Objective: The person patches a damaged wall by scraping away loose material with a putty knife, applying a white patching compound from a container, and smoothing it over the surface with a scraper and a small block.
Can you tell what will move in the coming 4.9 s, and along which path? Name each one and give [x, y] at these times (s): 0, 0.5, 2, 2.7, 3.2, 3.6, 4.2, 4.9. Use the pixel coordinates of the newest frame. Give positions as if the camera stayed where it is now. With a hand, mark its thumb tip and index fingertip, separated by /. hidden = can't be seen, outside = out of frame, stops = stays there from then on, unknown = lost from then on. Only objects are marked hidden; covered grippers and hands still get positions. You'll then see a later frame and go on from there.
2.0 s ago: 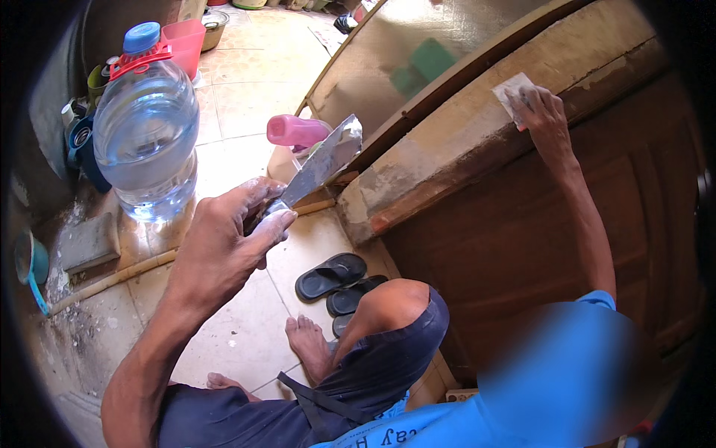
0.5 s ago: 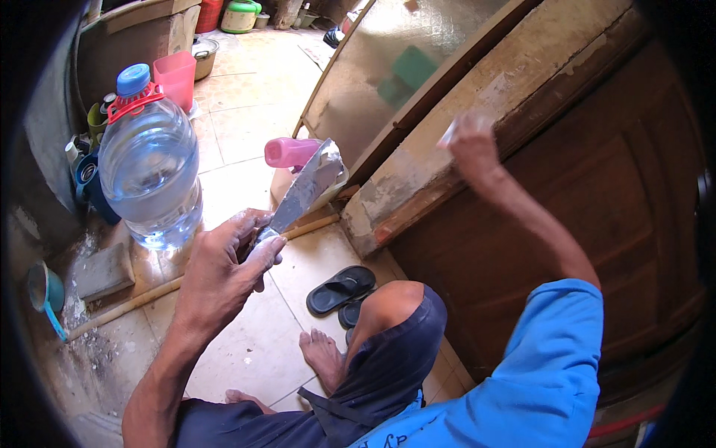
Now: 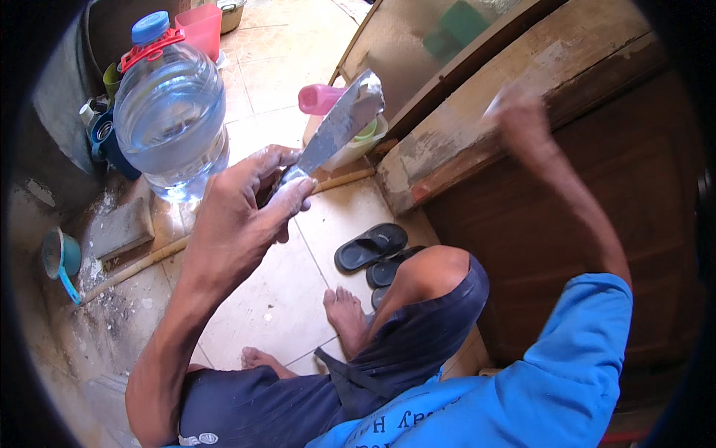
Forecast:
metal putty knife: [315, 151] [272, 218] [291, 241] [301, 227] [291, 216] [295, 220] [300, 218] [302, 213]
small flat scraper with orange edge: [497, 105] [350, 254] [358, 191] [355, 187] [428, 160] [424, 151] [425, 154] [432, 146]
left hand: [308, 182]/[300, 163] [261, 245]/[258, 239] [288, 246]/[293, 256] [302, 238]/[304, 246] [291, 232]/[286, 242] [289, 239]/[280, 242] [293, 237]/[288, 232] [295, 236]/[293, 227]
right hand: [506, 117]/[506, 113] [358, 248]/[347, 243] [366, 196]/[354, 189] [365, 210]/[354, 193] [444, 166]/[430, 153] [430, 180]/[424, 170] [427, 178]/[426, 172] [431, 172]/[428, 155]

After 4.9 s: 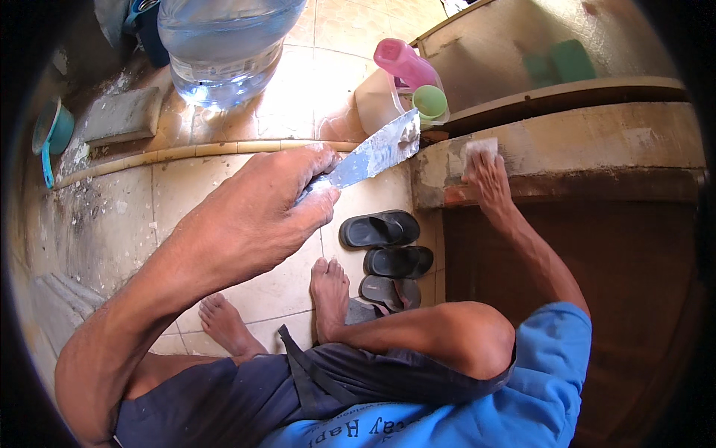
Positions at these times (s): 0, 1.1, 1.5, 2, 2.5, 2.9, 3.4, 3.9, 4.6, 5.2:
metal putty knife: [356, 167] [359, 176] [366, 172] [369, 175] [373, 170] [359, 171] [348, 176] [344, 172] [339, 182] [319, 188]
small flat scraper with orange edge: [481, 155] [485, 163] [505, 183] [524, 157] [526, 159] [471, 200] [464, 203] [461, 179] [453, 159] [387, 199]
left hand: [338, 193]/[332, 180] [342, 198]/[331, 188] [343, 189]/[335, 181] [354, 198]/[344, 188] [352, 194]/[343, 182] [344, 192]/[333, 185] [333, 197]/[322, 194] [331, 196]/[318, 191] [322, 203]/[311, 197] [302, 219]/[317, 183]
right hand: [469, 179]/[473, 162] [471, 185]/[479, 171] [498, 201]/[499, 181] [510, 170]/[519, 157] [514, 173]/[521, 157] [466, 217]/[469, 200] [455, 229]/[459, 205] [456, 205]/[457, 187] [450, 190]/[452, 176] [402, 206]/[385, 188]

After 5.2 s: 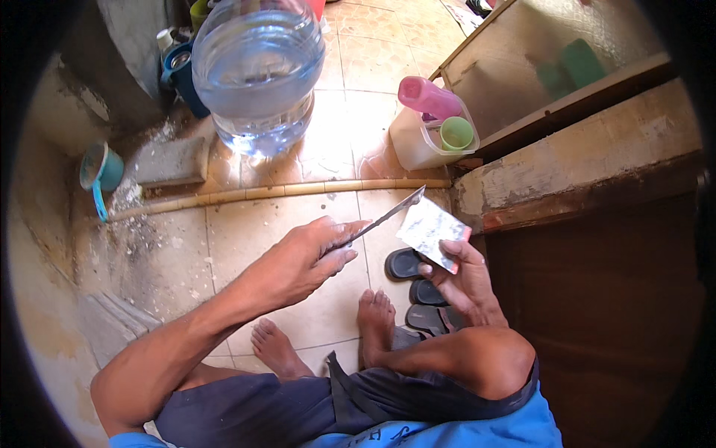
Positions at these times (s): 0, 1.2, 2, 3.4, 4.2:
metal putty knife: [367, 227] [352, 253] [358, 253] [362, 252] [365, 258]
small flat scraper with orange edge: [434, 234] [490, 182] [488, 186] [505, 182] [486, 204]
left hand: [351, 255]/[366, 223] [318, 276]/[339, 250] [321, 274]/[336, 255] [321, 276]/[339, 254] [325, 285]/[342, 257]
right hand: [447, 241]/[433, 223] [492, 202]/[493, 193] [488, 202]/[491, 196] [499, 200]/[500, 189] [486, 219]/[485, 209]

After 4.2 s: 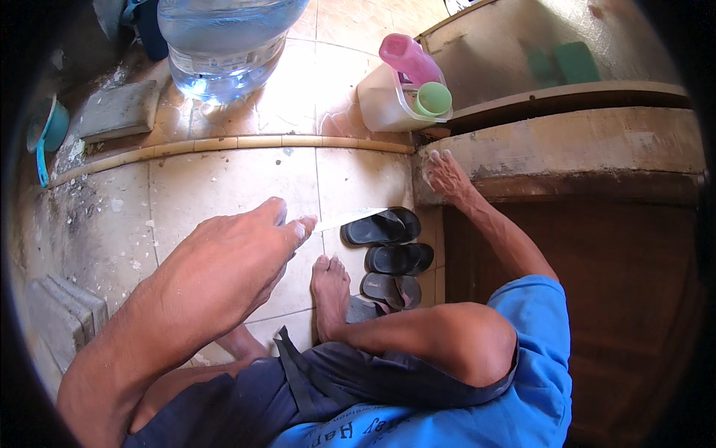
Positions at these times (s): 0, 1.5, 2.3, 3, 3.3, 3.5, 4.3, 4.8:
metal putty knife: [323, 225] [305, 223] [322, 192] [245, 174] [250, 189] [255, 197] [224, 216] [264, 289]
small flat scraper with orange edge: [434, 168] [401, 191] [368, 192] [408, 175] [409, 157] [415, 167] [513, 155] [464, 151]
left hand: [278, 262]/[294, 224] [301, 224]/[294, 248] [319, 212]/[313, 203] [223, 196]/[251, 169] [234, 213]/[244, 191] [244, 212]/[249, 195] [210, 240]/[210, 223] [260, 306]/[262, 302]
right hand: [434, 182]/[432, 173] [397, 203]/[394, 188] [383, 202]/[368, 190] [408, 187]/[403, 179] [409, 164]/[407, 157] [415, 174]/[413, 168] [524, 170]/[517, 146] [473, 163]/[465, 164]

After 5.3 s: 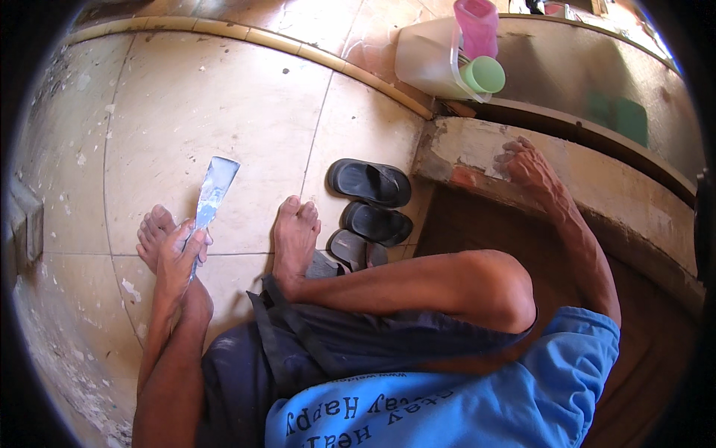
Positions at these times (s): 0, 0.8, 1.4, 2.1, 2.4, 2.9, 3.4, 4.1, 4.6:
metal putty knife: [205, 215] [191, 214] [191, 212] [188, 210] [184, 209] stops
small flat scraper with orange edge: [503, 162] [475, 142] [477, 147] [525, 160] [549, 171] [513, 128] [480, 145] [484, 144] [474, 161]
left hand: [200, 231]/[205, 239] [186, 231]/[193, 226] [185, 230]/[192, 221] [191, 225]/[174, 209] [183, 222]/[166, 208] [181, 232]/[168, 218] [180, 230]/[189, 223] stops
right hand: [510, 176]/[502, 169] [482, 149]/[479, 152] [484, 152]/[486, 157] [532, 169]/[523, 170] [562, 181]/[550, 179] [537, 138]/[522, 128] [464, 167]/[470, 155] [465, 171]/[470, 165] [456, 175]/[463, 169]

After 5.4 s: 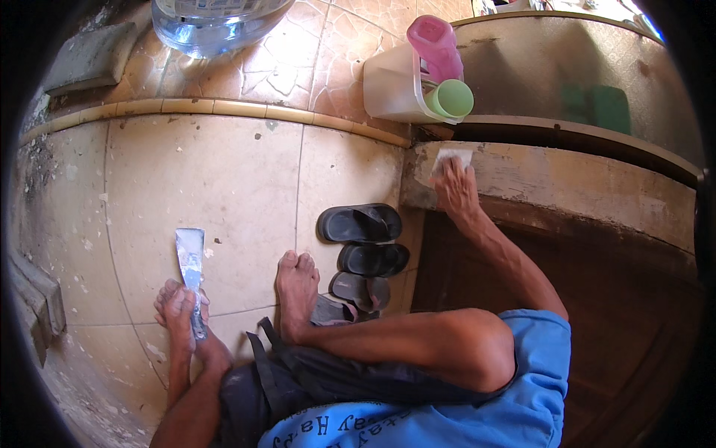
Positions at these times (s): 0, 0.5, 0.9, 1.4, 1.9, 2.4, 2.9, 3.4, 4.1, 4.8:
small flat scraper with orange edge: [451, 164] [451, 208] [475, 164] [490, 163] [536, 178] [493, 167] [498, 179] [486, 191] [504, 211] [534, 195]
right hand: [442, 185]/[444, 175] [442, 223]/[449, 215] [458, 182]/[464, 173] [482, 186]/[485, 173] [529, 191]/[540, 173] [476, 175]/[491, 163] [484, 194]/[494, 179] [477, 205]/[484, 189] [492, 225]/[501, 211] [523, 214]/[535, 191]

